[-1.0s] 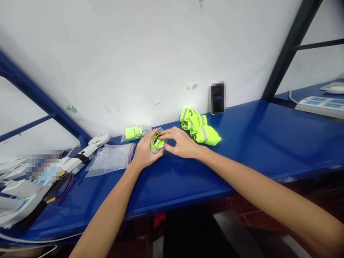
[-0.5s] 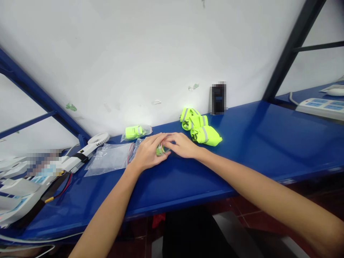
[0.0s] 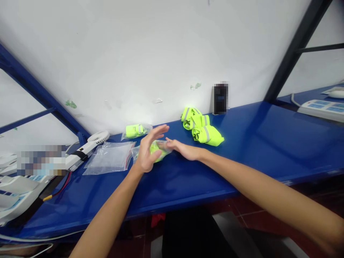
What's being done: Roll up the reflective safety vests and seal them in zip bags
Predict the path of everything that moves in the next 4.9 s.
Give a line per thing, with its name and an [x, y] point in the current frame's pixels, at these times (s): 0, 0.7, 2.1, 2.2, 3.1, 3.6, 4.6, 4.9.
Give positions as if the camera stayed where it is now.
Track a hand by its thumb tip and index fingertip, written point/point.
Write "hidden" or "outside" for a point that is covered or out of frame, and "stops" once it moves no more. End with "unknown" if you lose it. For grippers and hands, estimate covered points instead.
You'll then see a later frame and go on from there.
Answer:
clear zip bag with rolled yellow vest: [155, 151] [155, 157] [159, 162] [159, 163] [162, 171] [163, 171] [163, 163] [163, 163]
left hand: [163, 151]/[167, 126] [153, 136]/[154, 142] [161, 146]/[162, 154] [161, 146]/[160, 154] [165, 152]/[165, 135] [166, 162]/[170, 151] [160, 138]/[159, 140] [159, 139]/[159, 143]
right hand: [166, 145]/[160, 153] [168, 146]/[164, 150] [163, 151]/[159, 152] [163, 151]/[159, 151] [169, 136]/[172, 138] [167, 140]/[175, 147] [169, 140]/[168, 140] [170, 140]/[167, 141]

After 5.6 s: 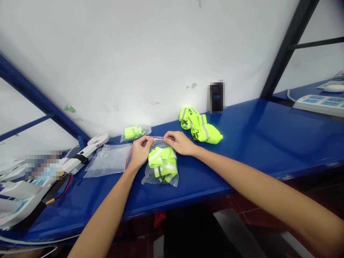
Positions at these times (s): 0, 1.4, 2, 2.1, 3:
left hand: [155, 138]/[154, 144] [160, 141]/[158, 146] [163, 146]/[162, 146] [163, 146]/[162, 146] [159, 146]/[159, 148]
right hand: [165, 139]/[164, 142] [165, 142]/[163, 144] [164, 145]/[163, 147] [164, 145]/[163, 147] [173, 146]/[176, 149]

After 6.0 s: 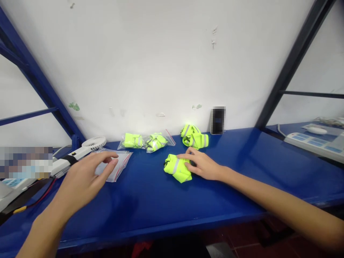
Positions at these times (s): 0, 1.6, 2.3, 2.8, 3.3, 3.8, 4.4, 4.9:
yellow reflective vest with black buckle: [178, 168] [166, 173] [174, 170] [178, 174] [179, 176] [177, 179] [178, 185] [176, 186]
left hand: [116, 166]/[115, 159] [165, 152]/[167, 147] [171, 156]/[168, 139] [168, 156]/[170, 147] [168, 153]/[166, 143] [165, 148]/[166, 142] [168, 155]/[163, 139] [164, 146]/[164, 147]
right hand: [186, 163]/[177, 157] [178, 169]/[169, 155] [185, 145]/[181, 144] [186, 145]/[182, 139] [188, 143]/[178, 153] [179, 161]/[172, 147] [180, 147]/[177, 154] [179, 153]/[179, 160]

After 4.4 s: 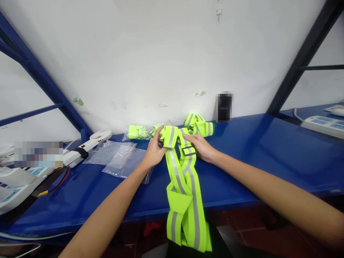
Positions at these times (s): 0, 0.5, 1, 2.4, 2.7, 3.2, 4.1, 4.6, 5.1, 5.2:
yellow reflective vest with black buckle: [182, 172] [180, 174] [180, 173] [180, 173] [180, 176] [181, 176] [179, 177] stops
left hand: [171, 144]/[165, 128] [166, 135]/[167, 136] [163, 137]/[168, 133] [169, 137]/[168, 133] [171, 139]/[169, 136] [173, 139]/[170, 136] [175, 143]/[172, 137] [174, 143]/[170, 137] stops
right hand: [183, 135]/[179, 142] [181, 141]/[182, 148] [175, 132]/[171, 131] [177, 133]/[174, 130] [174, 136]/[173, 133] [174, 137]/[173, 134] [174, 138]/[171, 132] [174, 139]/[172, 133] [171, 145]/[169, 133] [170, 145]/[168, 133]

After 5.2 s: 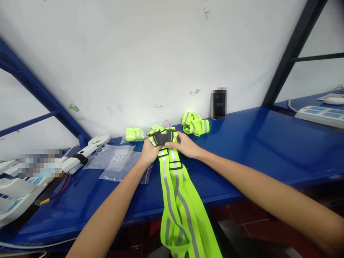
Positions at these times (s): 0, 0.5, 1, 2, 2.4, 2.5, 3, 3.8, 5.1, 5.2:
left hand: [167, 143]/[165, 136] [166, 143]/[165, 135] [170, 141]/[168, 135] [173, 139]/[172, 140] [175, 143]/[174, 138] [176, 144]/[175, 139] [171, 142]/[168, 136] [169, 139]/[167, 135] [164, 141]/[159, 134] [163, 141]/[160, 133]
right hand: [166, 145]/[164, 133] [168, 141]/[165, 134] [168, 139]/[170, 129] [171, 136]/[176, 135] [172, 135]/[175, 132] [172, 135]/[173, 127] [172, 140]/[167, 135] [170, 140]/[167, 131] [170, 134]/[167, 133] [170, 133]/[168, 132]

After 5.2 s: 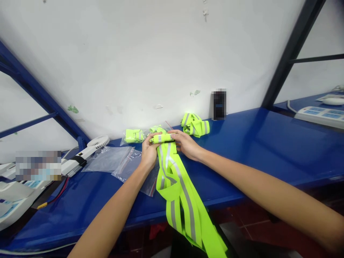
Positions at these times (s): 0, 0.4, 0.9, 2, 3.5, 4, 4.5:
yellow reflective vest with black buckle: [173, 175] [174, 169] [174, 168] [174, 163] [172, 166] [173, 164] [173, 159]
left hand: [163, 143]/[160, 135] [162, 136]/[153, 126] [167, 140]/[166, 135] [168, 139]/[169, 140] unknown
right hand: [171, 135]/[168, 133] [172, 142]/[171, 125] [172, 142]/[171, 124] [175, 131]/[179, 118] [176, 139]/[169, 132] [172, 138]/[172, 124] [173, 134]/[171, 128]

